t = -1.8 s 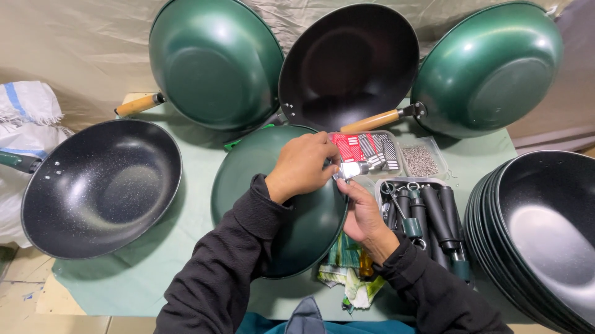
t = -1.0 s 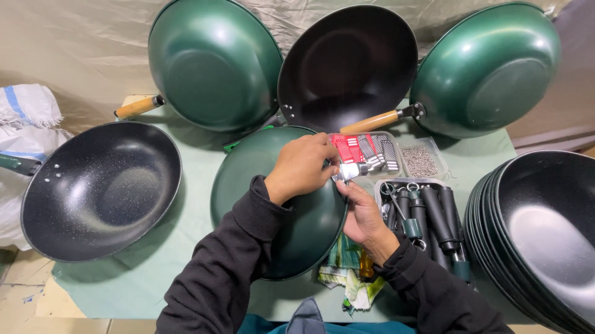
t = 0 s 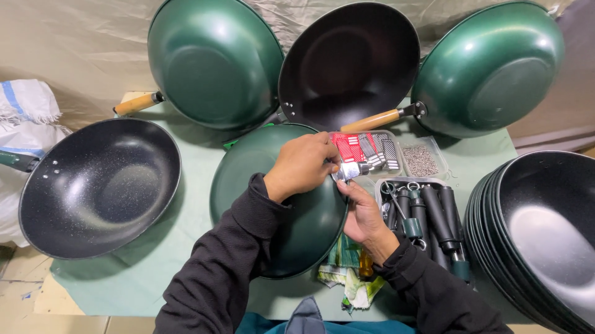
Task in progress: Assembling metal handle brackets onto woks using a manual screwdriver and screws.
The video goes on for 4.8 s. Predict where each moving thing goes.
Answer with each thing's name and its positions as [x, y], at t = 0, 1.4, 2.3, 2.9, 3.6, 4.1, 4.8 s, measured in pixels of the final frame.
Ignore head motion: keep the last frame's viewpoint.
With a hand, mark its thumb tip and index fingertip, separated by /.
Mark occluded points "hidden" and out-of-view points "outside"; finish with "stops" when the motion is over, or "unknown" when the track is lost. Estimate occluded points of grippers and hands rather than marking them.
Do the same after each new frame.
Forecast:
green wok with black interior and metal bracket: [277, 200] [276, 203] [226, 208] [247, 209] stops
left hand: [335, 166]/[331, 167] [333, 167]/[328, 166] [174, 225]/[168, 229] [192, 264]/[182, 266] [194, 260]/[187, 249] [187, 256]/[183, 246] [189, 253]/[187, 244]
right hand: [342, 184]/[341, 188] [335, 178]/[332, 182] [203, 262]/[177, 238] [210, 285]/[191, 252] [265, 216]/[262, 214] [353, 194]/[348, 195] [357, 199]/[346, 200]

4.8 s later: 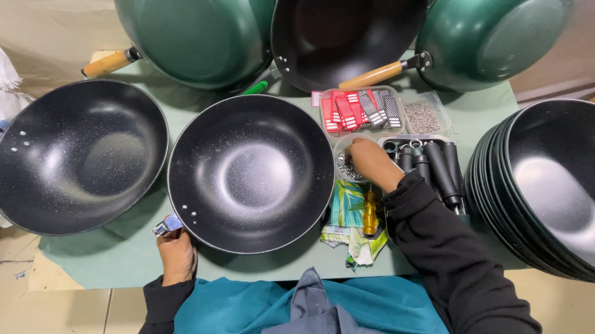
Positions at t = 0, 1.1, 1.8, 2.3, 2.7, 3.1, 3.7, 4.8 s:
left hand: [190, 221]/[187, 212] [189, 224]/[185, 215] [191, 221]/[186, 212] [190, 222]/[186, 212] [191, 221]/[186, 213] [191, 221]/[187, 212] [194, 220]/[189, 213] [168, 219]/[170, 215]
right hand: [360, 159]/[349, 161] [353, 154]/[351, 162] [349, 163]/[346, 164] [350, 158]/[351, 161] [349, 158]/[347, 159] [356, 157]/[356, 161] [344, 136]/[347, 136] [174, 220]/[176, 218]

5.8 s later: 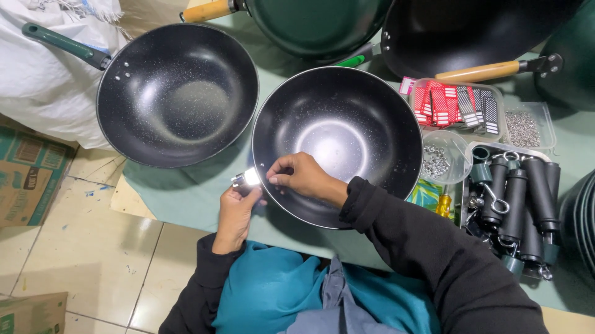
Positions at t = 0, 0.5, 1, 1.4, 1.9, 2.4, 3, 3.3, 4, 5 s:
right hand: [270, 180]/[269, 178] [268, 179]/[269, 179] [269, 176]/[272, 177] [269, 180]/[271, 176] [272, 178]/[271, 176] [276, 174]/[271, 173] [273, 180]/[272, 176] [270, 181]/[269, 178] [272, 182]/[272, 179] [273, 208]/[271, 183]

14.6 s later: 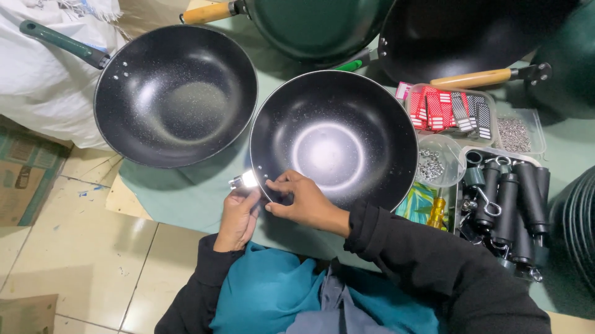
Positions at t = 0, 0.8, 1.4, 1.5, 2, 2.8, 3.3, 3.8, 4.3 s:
green wok with black interior and metal bracket: [335, 150] [334, 153] [336, 164] [339, 164] [379, 120] [370, 149] stops
left hand: [260, 186]/[254, 182] [266, 182]/[259, 180] [268, 180]/[259, 181] [272, 168]/[264, 170] [475, 79]/[458, 75] [448, 114]/[446, 112] [450, 123]/[445, 119] [448, 112]/[444, 113] [451, 121]/[443, 118]
right hand: [271, 206]/[269, 184] [280, 210]/[269, 182] [293, 208]/[275, 181] [295, 202]/[277, 172] [431, 133]/[430, 96] [444, 137]/[436, 124] [444, 140]/[437, 131] [444, 138]/[436, 127] [439, 140]/[432, 129]

